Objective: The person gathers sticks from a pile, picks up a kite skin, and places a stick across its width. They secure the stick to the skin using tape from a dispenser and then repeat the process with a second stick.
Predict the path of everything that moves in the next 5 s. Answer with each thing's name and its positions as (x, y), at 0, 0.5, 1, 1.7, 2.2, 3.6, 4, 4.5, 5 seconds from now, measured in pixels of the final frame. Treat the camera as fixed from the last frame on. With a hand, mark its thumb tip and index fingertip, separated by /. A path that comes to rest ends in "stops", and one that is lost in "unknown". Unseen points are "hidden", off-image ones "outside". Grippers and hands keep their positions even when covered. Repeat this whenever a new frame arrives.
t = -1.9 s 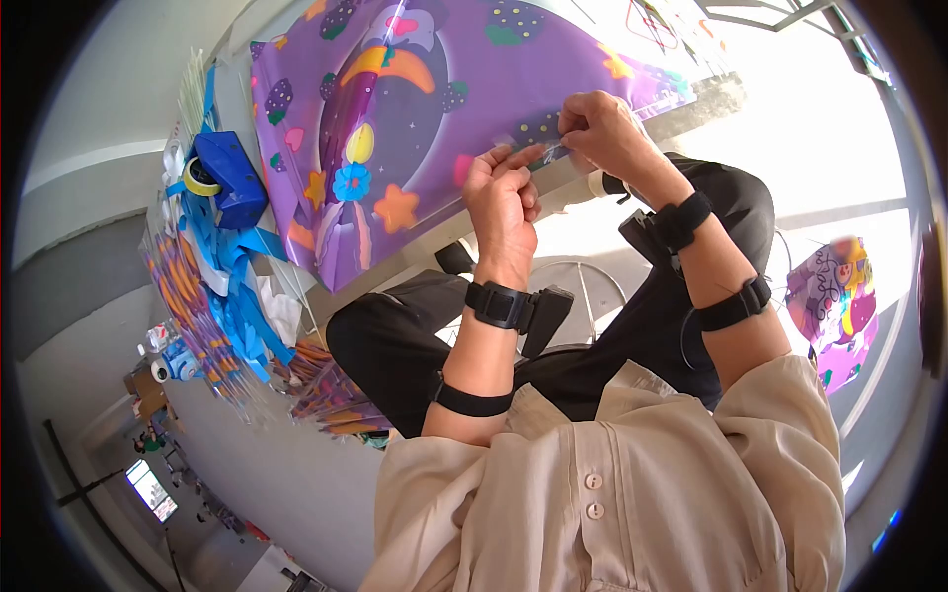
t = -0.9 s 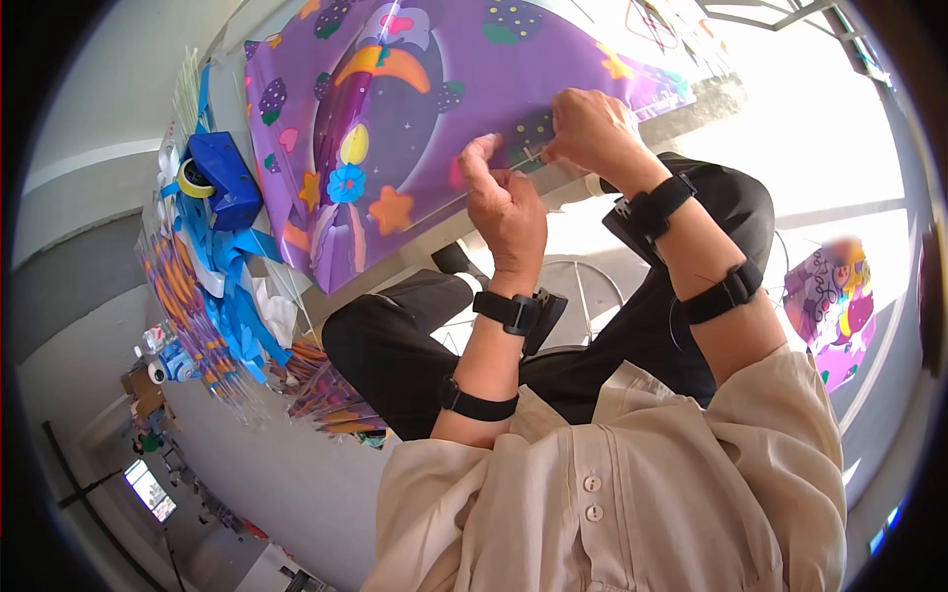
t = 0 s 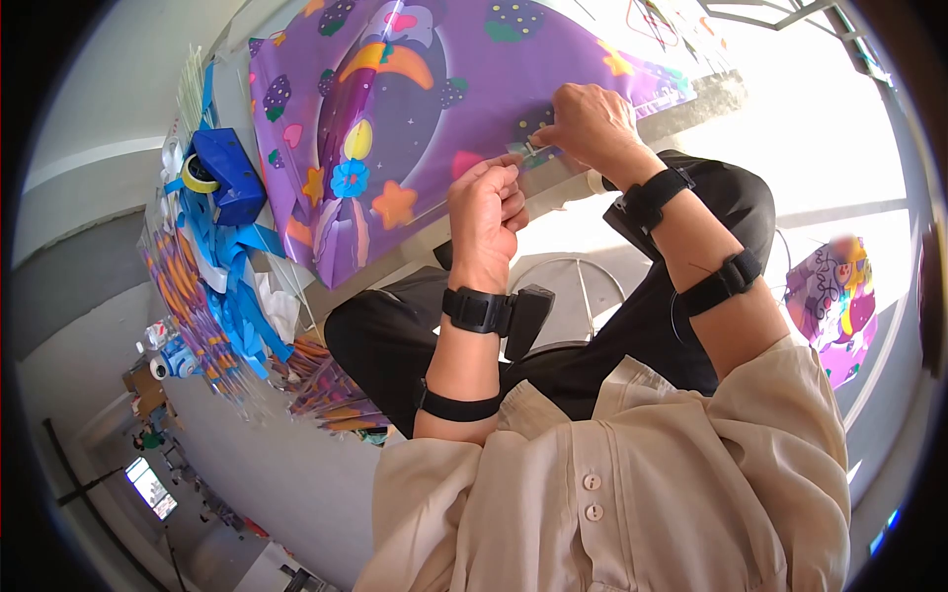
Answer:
thin pale kite stick: (529, 154) (529, 154) (526, 155) (531, 153) (529, 157) (562, 142) (569, 140) (549, 130) (416, 47)
left hand: (511, 170)/(518, 159) (516, 172)/(525, 162) (519, 173)/(522, 161) (520, 197)/(529, 156) (517, 184)/(510, 142) (509, 185)/(499, 178) (506, 190)/(498, 176) (487, 196)/(459, 159) (308, 189)/(304, 183)
right hand: (538, 139)/(565, 122) (540, 139)/(565, 124) (536, 159)/(566, 131) (536, 158)/(567, 132) (530, 162)/(567, 129) (663, 94)/(670, 85) (680, 84)/(682, 77) (691, 48)/(688, 48) (672, 6)/(661, 8)

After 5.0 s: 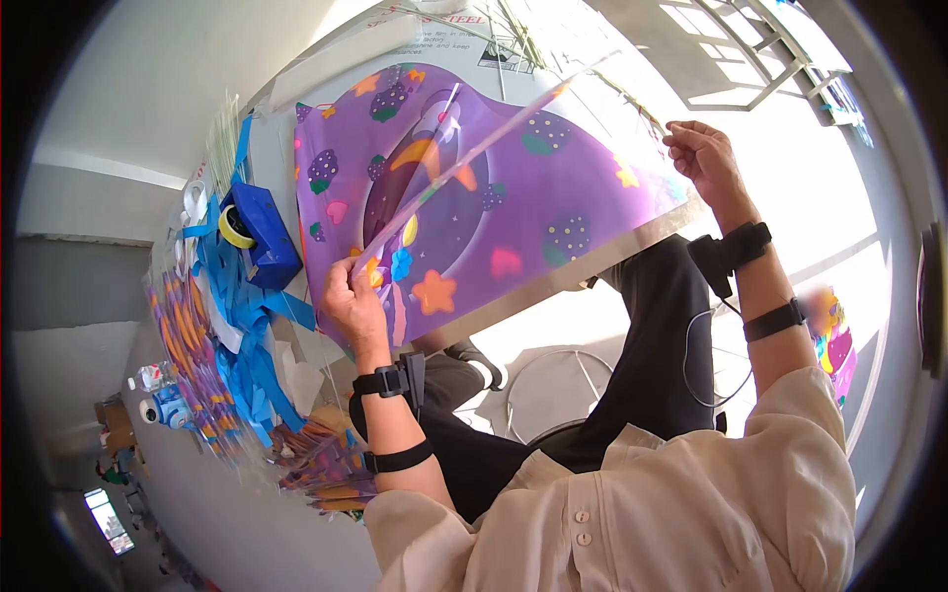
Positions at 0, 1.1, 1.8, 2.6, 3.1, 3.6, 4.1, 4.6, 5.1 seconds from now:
thin pale kite stick: (474, 152) hidden (565, 234) (562, 261) (561, 261) (560, 263) (555, 264) stops
left hand: (363, 267)/(359, 260) (395, 249)/(388, 243) (491, 290)/(494, 292) (479, 299)/(484, 301) stops
right hand: (675, 128)/(667, 129) (639, 107)/(641, 117) (586, 254)/(588, 252) (562, 270)/(556, 264) (560, 264)/(561, 262) (560, 262)/(560, 258) (582, 257)/(578, 248) (562, 262)/(555, 251) (566, 256)/(560, 249)

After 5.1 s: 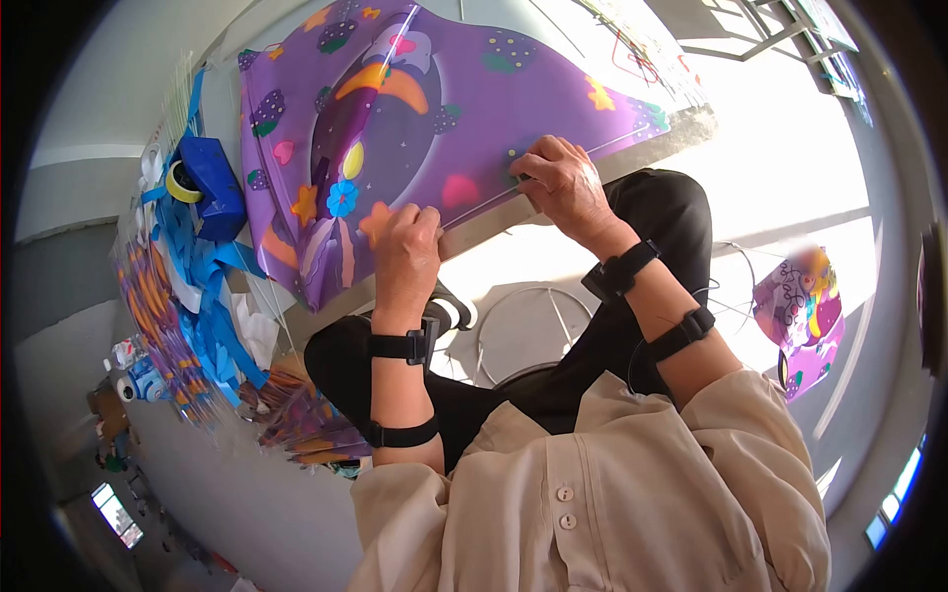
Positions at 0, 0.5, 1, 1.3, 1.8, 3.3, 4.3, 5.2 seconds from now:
purple printed kite skin: (421, 138) (421, 138) (421, 138) (421, 138) (421, 138) (400, 142) (375, 147) (375, 147)
thin pale kite stick: (511, 188) (515, 189) (513, 190) (508, 191) (496, 199) (480, 199) (469, 204) (463, 208)
right hand: (527, 182)/(520, 174) (529, 183)/(524, 176) (530, 184)/(524, 166) (558, 196)/(546, 173) (547, 227)/(530, 175) (554, 244)/(517, 177) (558, 236)/(520, 170) (549, 235)/(510, 177)

